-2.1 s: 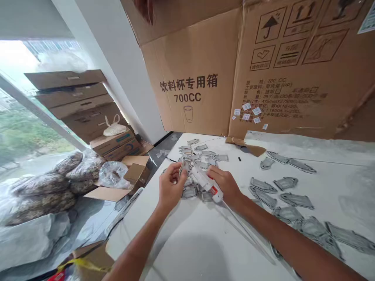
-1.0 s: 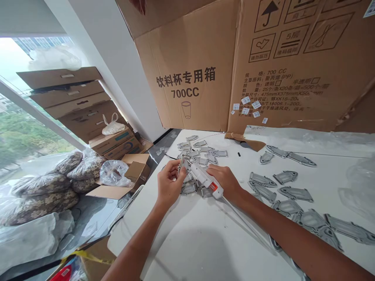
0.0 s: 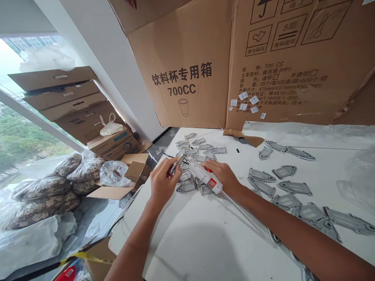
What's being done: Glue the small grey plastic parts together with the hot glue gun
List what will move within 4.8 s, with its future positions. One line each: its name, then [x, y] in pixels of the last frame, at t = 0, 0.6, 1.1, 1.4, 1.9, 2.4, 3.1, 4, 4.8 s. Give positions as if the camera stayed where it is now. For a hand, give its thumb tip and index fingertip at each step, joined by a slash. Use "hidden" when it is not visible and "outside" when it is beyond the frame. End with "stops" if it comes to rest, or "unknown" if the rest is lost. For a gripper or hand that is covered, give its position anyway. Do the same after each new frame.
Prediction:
grey pointed plastic part: [176, 162] [170, 158] [175, 159] [180, 162] stops
left hand: [179, 166]/[181, 161] [171, 160]/[172, 154] [180, 162]/[178, 160] [185, 166]/[182, 160] [179, 162]/[176, 159] [180, 164]/[176, 162] stops
right hand: [206, 175]/[199, 170] [208, 175]/[200, 165] [209, 174]/[202, 166] [210, 172]/[205, 168] [208, 174]/[203, 169] [208, 178]/[206, 178] [207, 180]/[210, 183] [207, 180]/[202, 178] [207, 182]/[202, 178]

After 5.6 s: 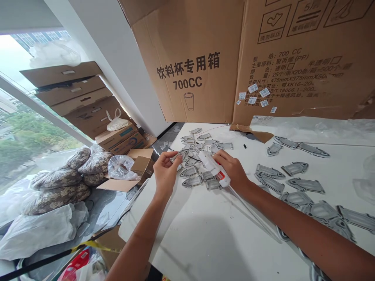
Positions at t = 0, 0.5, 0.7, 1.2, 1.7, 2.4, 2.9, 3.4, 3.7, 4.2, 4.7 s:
white hot glue gun: [214, 169] [216, 178] [223, 181] [230, 185] [229, 183] [213, 166] stops
grey pointed plastic part: [178, 155] [191, 146] [213, 146] [249, 152] [242, 153] stops
grey pointed plastic part: [270, 172] [270, 172] [270, 172] [270, 172] [238, 130] [190, 148] stops
left hand: [183, 155]/[178, 153] [201, 152]/[195, 144] [219, 150]/[215, 143] [269, 163]/[268, 155] [243, 131]/[234, 131] [194, 150]/[191, 145] [192, 153]/[188, 150] [195, 154]/[190, 150] [195, 154]/[191, 150] [194, 154]/[190, 150] [189, 154]/[191, 149]
right hand: [217, 168]/[212, 166] [217, 164]/[212, 166] [218, 163]/[213, 161] [220, 165]/[216, 157] [219, 162]/[217, 157] [212, 165]/[211, 166] [213, 167]/[211, 169] [216, 169]/[218, 170] [216, 169]/[222, 172] [214, 170]/[220, 172] [214, 171]/[208, 166]

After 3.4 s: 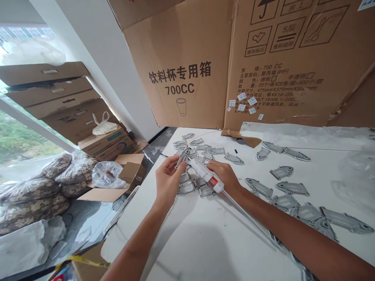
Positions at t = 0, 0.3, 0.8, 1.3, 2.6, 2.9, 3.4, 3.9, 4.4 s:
right hand: [209, 176]/[212, 178] [210, 177]/[215, 179] [208, 177]/[213, 180] [207, 178]/[201, 174] [209, 173]/[204, 169] [209, 174]/[205, 170] [211, 174]/[206, 170] [212, 174]/[207, 170] [208, 178]/[205, 176]

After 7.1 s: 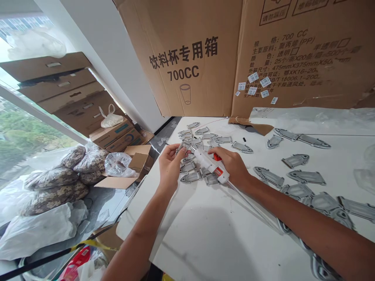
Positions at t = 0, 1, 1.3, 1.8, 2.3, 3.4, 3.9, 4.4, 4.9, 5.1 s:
white hot glue gun: [212, 165] [222, 155] [218, 158] [217, 159] [227, 149] [256, 115] [243, 122] [217, 151] [208, 164] [208, 164]
grey pointed plastic part: [183, 148] [197, 157] [201, 159] [199, 158] [207, 163] [221, 187] stops
grey pointed plastic part: hidden hidden hidden hidden hidden hidden [252, 196] [186, 146] [181, 147] [182, 147]
left hand: [187, 148]/[182, 146] [203, 155]/[196, 151] [208, 159]/[202, 155] [206, 156]/[201, 153] [216, 170]/[211, 158] [261, 197]/[274, 196] [261, 205]/[252, 196] [191, 147]/[186, 156] [186, 149]/[186, 152] [188, 150]/[188, 154]
right hand: [216, 165]/[209, 158] [218, 157]/[225, 160] [214, 160]/[220, 163] [218, 160]/[220, 162] [221, 150]/[227, 154] [232, 116]/[243, 122] [228, 122]/[237, 130] [214, 151]/[217, 155] [211, 163]/[208, 163] [211, 164]/[209, 164]

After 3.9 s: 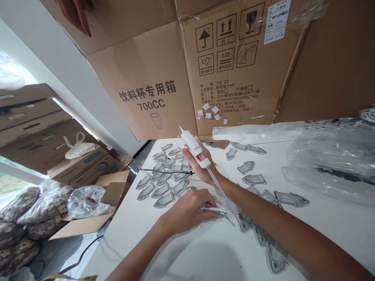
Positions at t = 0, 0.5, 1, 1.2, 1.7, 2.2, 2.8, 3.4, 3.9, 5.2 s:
white hot glue gun: [195, 149] [184, 174] [179, 187] stops
grey pointed plastic part: [213, 211] [156, 174] [151, 175] [151, 176] [153, 176] [154, 176] [154, 175] stops
left hand: [220, 218]/[215, 210] [160, 174]/[158, 183] [155, 177]/[157, 180] [156, 178]/[159, 180] [158, 178]/[160, 182] [157, 179]/[160, 182] [157, 179]/[159, 179] [155, 180]/[157, 181] [154, 180]/[156, 179] [153, 180]/[157, 177]
right hand: [183, 151]/[193, 155] [181, 174]/[184, 177] [182, 186]/[178, 186] [183, 186]/[180, 187] [183, 187]/[188, 188] [183, 188]/[188, 190] [183, 190]/[185, 189] [180, 187]/[177, 188] [181, 188]/[174, 185] [181, 189]/[173, 184]

